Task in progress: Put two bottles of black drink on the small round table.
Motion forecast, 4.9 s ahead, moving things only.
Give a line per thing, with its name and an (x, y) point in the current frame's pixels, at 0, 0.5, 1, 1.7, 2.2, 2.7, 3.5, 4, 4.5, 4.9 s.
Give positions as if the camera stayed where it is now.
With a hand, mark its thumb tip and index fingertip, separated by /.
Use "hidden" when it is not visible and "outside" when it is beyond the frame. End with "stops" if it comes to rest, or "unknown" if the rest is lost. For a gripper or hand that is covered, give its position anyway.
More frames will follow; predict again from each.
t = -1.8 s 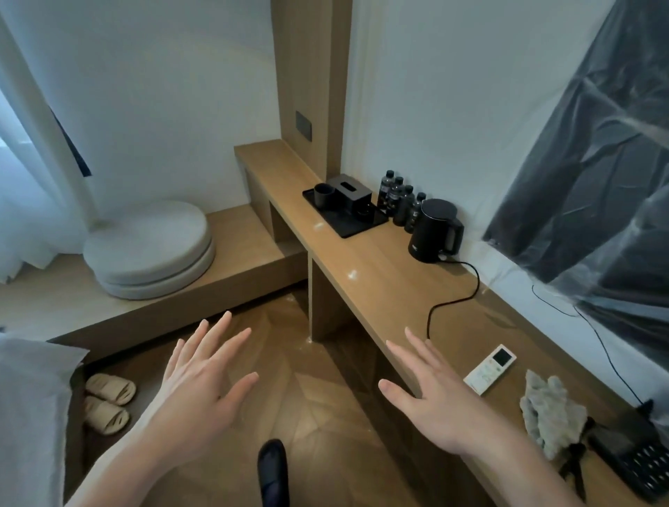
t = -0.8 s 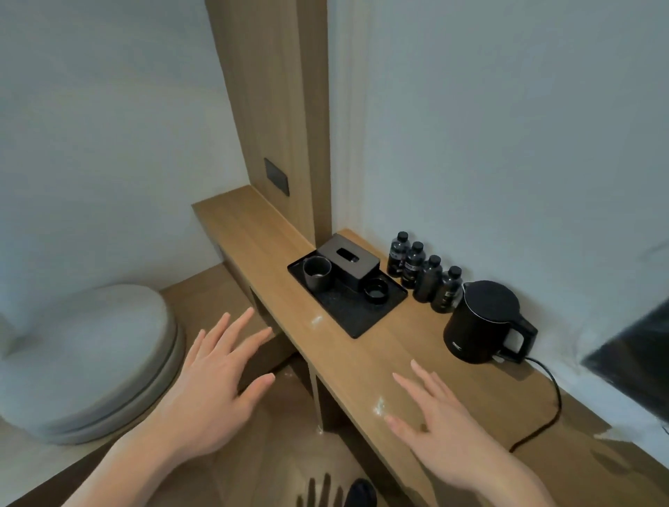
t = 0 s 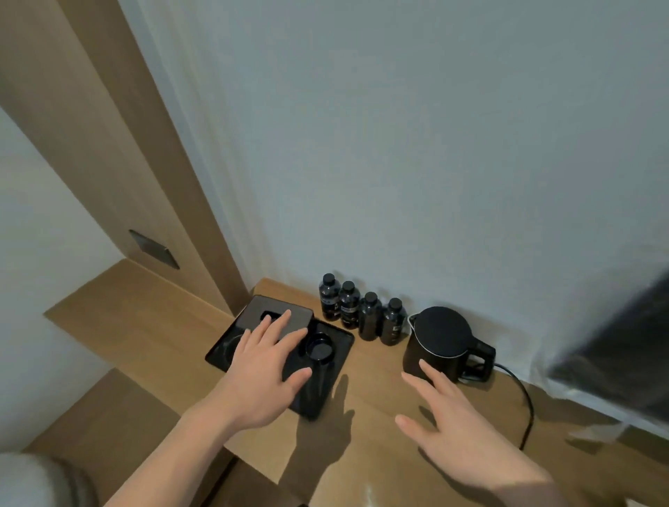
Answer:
black drink bottle: (329, 297) (329, 297) (329, 297) (331, 294) (290, 276) (260, 343) outside outside hidden hidden
black drink bottle: (349, 305) (349, 305) (349, 305) (346, 302) (333, 291) (321, 376) outside hidden hidden hidden
left hand: (310, 361)/(306, 320) (279, 324)/(283, 296) (314, 293)/(319, 269) (325, 288)/(327, 280) (281, 266)/(280, 251) (251, 325)/(257, 308) outside unknown
right hand: (396, 415)/(401, 367) (341, 346)/(356, 316) (332, 302)/(349, 280) (338, 296)/(342, 288) (324, 279)/(330, 270) (312, 343)/(322, 337) outside unknown

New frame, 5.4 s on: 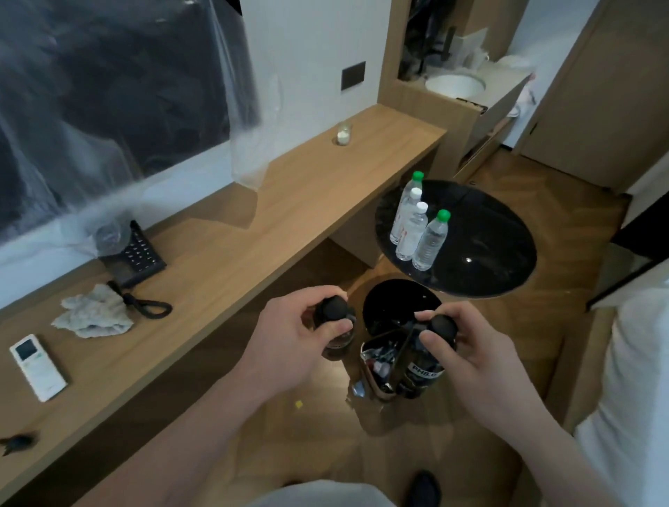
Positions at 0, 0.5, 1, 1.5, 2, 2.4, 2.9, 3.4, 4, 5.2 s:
black drink bottle: (336, 327) (489, 298) (475, 240) (461, 233) (478, 226) (480, 226) (481, 223) (484, 218) (504, 204) hidden
black drink bottle: (424, 359) (542, 300) (541, 244) (509, 231) (499, 228) (497, 228) (485, 241) (487, 242) hidden hidden
left hand: (346, 322)/(351, 299) (458, 300)/(458, 279) (472, 249)/(464, 235) (461, 246)/(452, 234) (470, 241)/(463, 233) (466, 240)/(458, 231) (467, 241)/(455, 230) (464, 237)/(454, 228) (467, 280)/(445, 266) outside
right hand: (425, 337)/(426, 323) (532, 281)/(533, 270) (546, 227)/(540, 221) (510, 218)/(510, 212) (499, 222)/(499, 213) (495, 231)/(492, 222) (485, 245)/(479, 237) (484, 248)/(483, 238) (494, 239)/(473, 231) (218, 464)/(152, 466)

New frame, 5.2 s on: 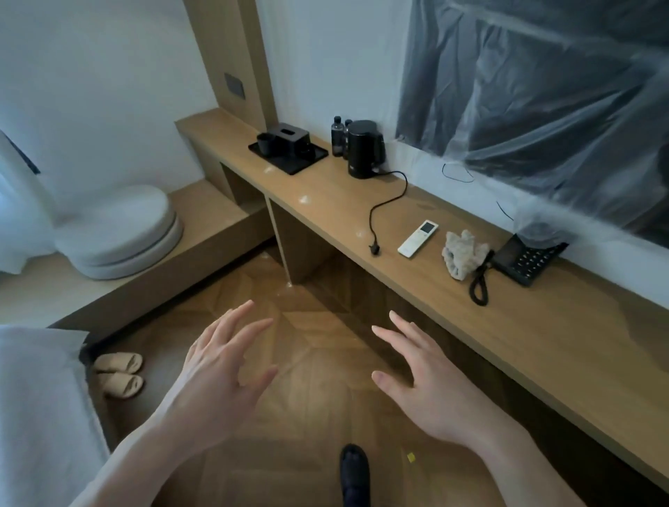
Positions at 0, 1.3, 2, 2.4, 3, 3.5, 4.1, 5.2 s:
black drink bottle: (338, 137) (338, 137) (338, 137) (338, 137) (338, 137) (338, 137) (342, 137) (279, 122)
black drink bottle: (348, 139) (348, 139) (348, 139) (348, 139) (348, 139) (348, 139) (347, 139) (291, 126)
left hand: (278, 369)/(272, 319) (189, 167)/(191, 149) (228, 119)/(229, 107) (261, 105)/(266, 95) (275, 105)/(285, 97) (308, 104)/(319, 98) (328, 121)/(339, 116) (272, 104)/(276, 94)
right hand: (371, 369)/(369, 321) (250, 166)/(257, 149) (276, 123)/(282, 112) (296, 113)/(307, 106) (297, 110)/(309, 105) (325, 102)/(336, 98) (340, 125)/(345, 122) (285, 104)/(287, 99)

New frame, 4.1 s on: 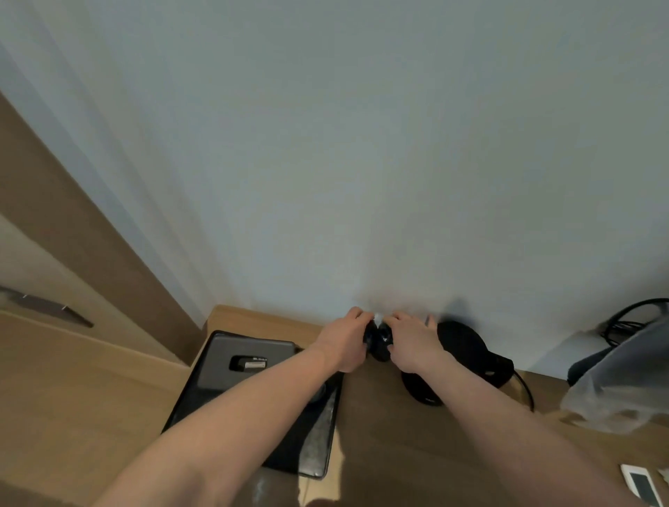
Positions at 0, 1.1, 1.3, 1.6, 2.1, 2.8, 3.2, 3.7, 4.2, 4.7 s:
black drink bottle: (371, 337) (297, 474) outside outside outside hidden hidden hidden hidden hidden
black drink bottle: (385, 341) (361, 490) outside outside outside hidden hidden hidden hidden hidden
left hand: (360, 344)/(370, 318) (300, 492)/(310, 471) outside outside outside unknown
right hand: (391, 347)/(386, 326) (361, 492)/(363, 478) outside outside outside unknown

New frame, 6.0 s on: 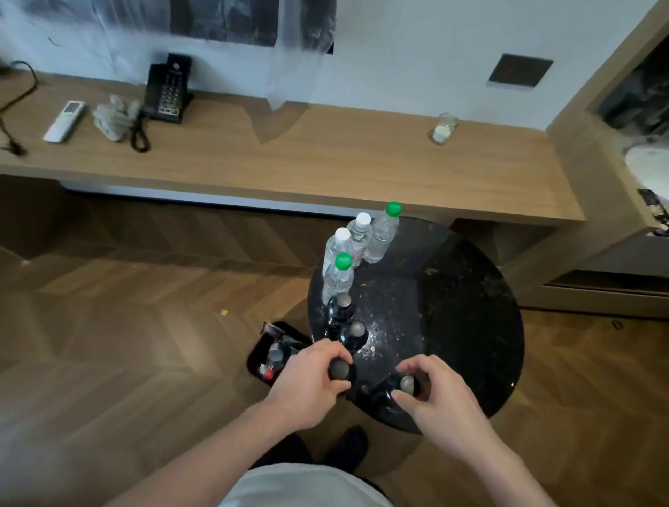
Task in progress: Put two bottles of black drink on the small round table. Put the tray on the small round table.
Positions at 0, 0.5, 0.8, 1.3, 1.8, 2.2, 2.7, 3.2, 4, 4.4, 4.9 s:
black drink bottle: (341, 373) (372, 368) (383, 361) (386, 361) (382, 373) hidden hidden hidden hidden hidden hidden
black drink bottle: (395, 390) (412, 386) (405, 378) (402, 380) (386, 372) (386, 372) hidden hidden hidden hidden hidden
left hand: (349, 383)/(351, 364) (372, 373)/(380, 356) (379, 361)/(384, 344) (379, 392)/(371, 352) (317, 423)/(311, 384) (92, 465)/(66, 419) outside outside outside outside outside
right hand: (392, 394)/(399, 375) (404, 388)/(411, 376) (402, 382)/(406, 369) (398, 385)/(400, 364) (378, 357)/(364, 343) (205, 379)/(179, 352) outside outside outside outside outside

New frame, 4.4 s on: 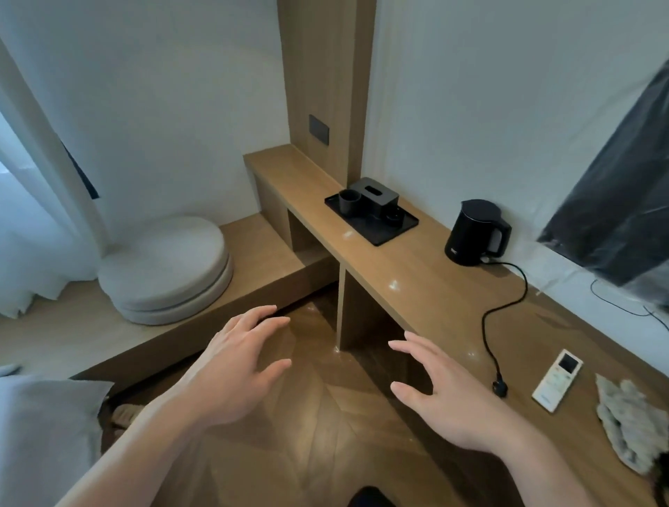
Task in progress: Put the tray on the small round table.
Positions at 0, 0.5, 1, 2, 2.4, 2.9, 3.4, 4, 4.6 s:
left hand: (291, 356)/(289, 312) (300, 242)/(297, 222) (320, 207)/(317, 194) (334, 197)/(337, 196) (334, 207)/(335, 209) (336, 198)/(337, 197) (333, 199)/(340, 200) (333, 186)/(337, 184) (330, 183)/(334, 176)
right hand: (390, 380)/(386, 336) (369, 255)/(371, 232) (366, 224)/(369, 208) (386, 226)/(405, 229) (382, 228)/(398, 236) (388, 237)/(392, 245) (390, 245)/(389, 247) (397, 224)/(398, 220) (408, 227)/(416, 230)

